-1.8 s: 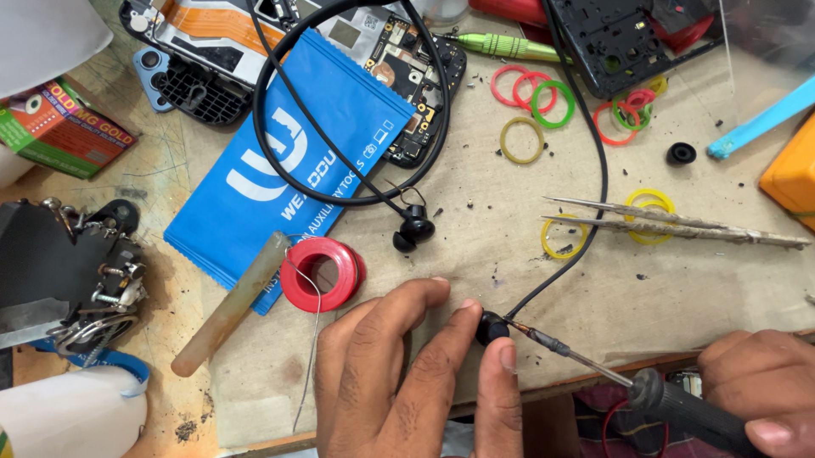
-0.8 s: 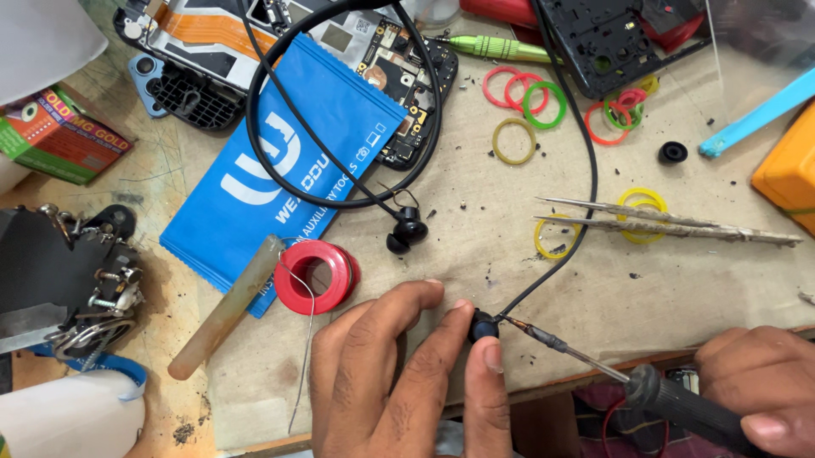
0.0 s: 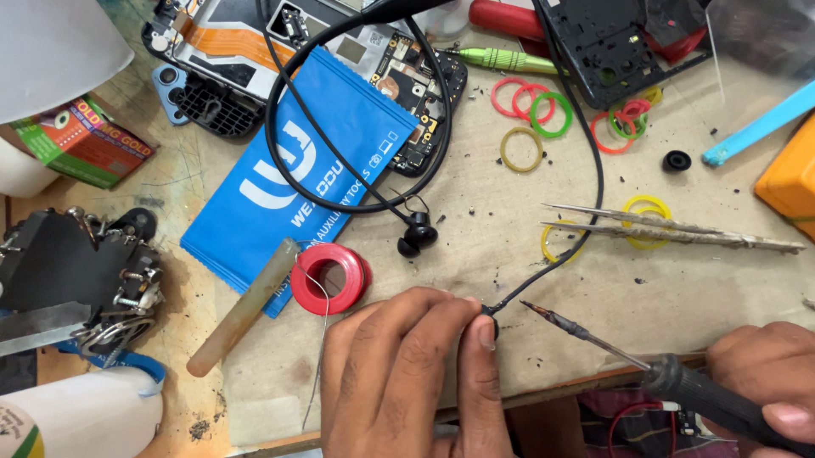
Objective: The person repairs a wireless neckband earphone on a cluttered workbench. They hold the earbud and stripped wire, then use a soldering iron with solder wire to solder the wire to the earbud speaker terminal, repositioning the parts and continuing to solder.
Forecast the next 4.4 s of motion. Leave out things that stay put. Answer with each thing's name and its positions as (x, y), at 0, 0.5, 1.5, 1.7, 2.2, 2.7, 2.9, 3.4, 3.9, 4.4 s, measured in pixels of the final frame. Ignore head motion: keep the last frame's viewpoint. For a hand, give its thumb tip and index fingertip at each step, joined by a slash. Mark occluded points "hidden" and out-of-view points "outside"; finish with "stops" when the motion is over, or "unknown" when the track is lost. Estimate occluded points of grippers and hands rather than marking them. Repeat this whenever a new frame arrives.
black wired earbud: (490, 321) (485, 326) (487, 325) (487, 324) (488, 326) (487, 326) (486, 325) (493, 332) (500, 335) (503, 337)
black-handled soldering iron: (662, 375) (658, 371) (622, 382) (618, 383) (653, 384) (629, 385) (627, 381) (652, 383) stops
left hand: (486, 318)/(468, 308) (499, 347)/(468, 308) (505, 340)/(469, 312) (505, 340)/(470, 313) (506, 339)/(466, 315) (505, 341)/(470, 312) (503, 343)/(469, 314) (509, 349)/(475, 319) (515, 358)/(482, 326) (515, 358)/(487, 326)
right hand: (738, 444)/(769, 403) (753, 414)/(742, 398) (723, 444)/(727, 427) (710, 439)/(704, 421) (735, 425)/(703, 417) (720, 441)/(737, 416) (716, 438)/(731, 420) (754, 416)/(725, 417) (769, 434)/(732, 422) (757, 426)/(729, 423)

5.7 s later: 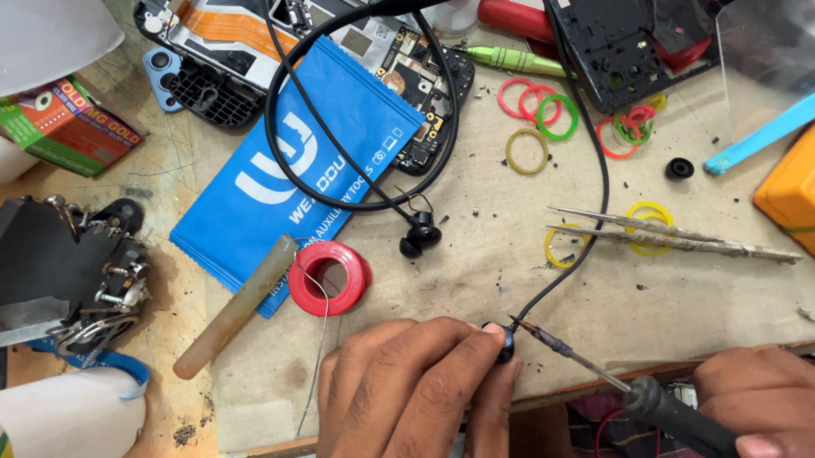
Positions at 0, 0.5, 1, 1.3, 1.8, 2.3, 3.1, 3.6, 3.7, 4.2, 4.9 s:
black wired earbud: (506, 343) (504, 341) (498, 340) (498, 340) (499, 340) (501, 340) (496, 336) (503, 341) (501, 341) (517, 357) (522, 352)
black-handled soldering iron: (642, 397) (635, 404) (641, 409) (641, 407) (640, 404) (637, 403) (650, 391) (662, 382) (661, 381) (663, 381) (679, 398)
left hand: (511, 358)/(495, 340) (510, 360)/(496, 343) (506, 361)/(490, 336) (505, 362)/(487, 332) (508, 359)/(486, 330) (515, 364)/(483, 328) (508, 356)/(475, 318) (507, 371)/(498, 352) (507, 369)/(498, 359) (521, 385)/(497, 363) (532, 377)/(506, 335)
right hand: (740, 433)/(701, 426) (736, 443)/(701, 430) (744, 455)/(702, 442) (738, 455)/(702, 439) (738, 446)/(699, 434) (739, 446)/(701, 425) (754, 437)/(714, 436) (752, 425)/(717, 432) (756, 424)/(716, 434) (760, 421)/(725, 431) (770, 436)/(737, 440)

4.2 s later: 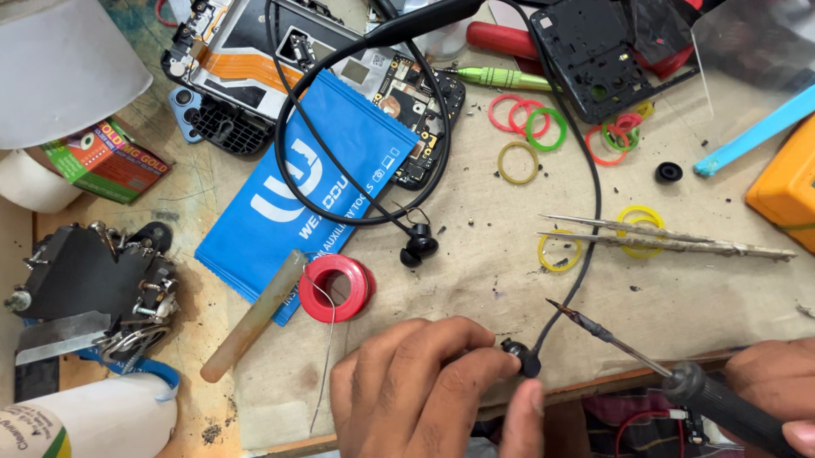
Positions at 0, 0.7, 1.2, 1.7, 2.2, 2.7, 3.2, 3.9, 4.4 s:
black-handled soldering iron: (684, 383) (702, 401) (679, 413) (685, 416) (676, 412) (677, 412) (675, 411) (669, 430) (701, 426)
left hand: (528, 386)/(502, 365) (539, 379)/(510, 338) (537, 382)/(506, 340) (534, 382)/(506, 343) (531, 383)/(505, 344) (529, 383)/(506, 347) (527, 387)/(505, 347) (524, 383)/(500, 344) (522, 381)/(496, 341)
right hand: (786, 423)/(752, 434) (800, 439)/(767, 444) (779, 442)/(742, 433) (787, 454)/(751, 444) (784, 444)/(748, 434) (780, 447)/(746, 433) (781, 435)/(745, 426) outside/(753, 451) (772, 452)/(734, 429)

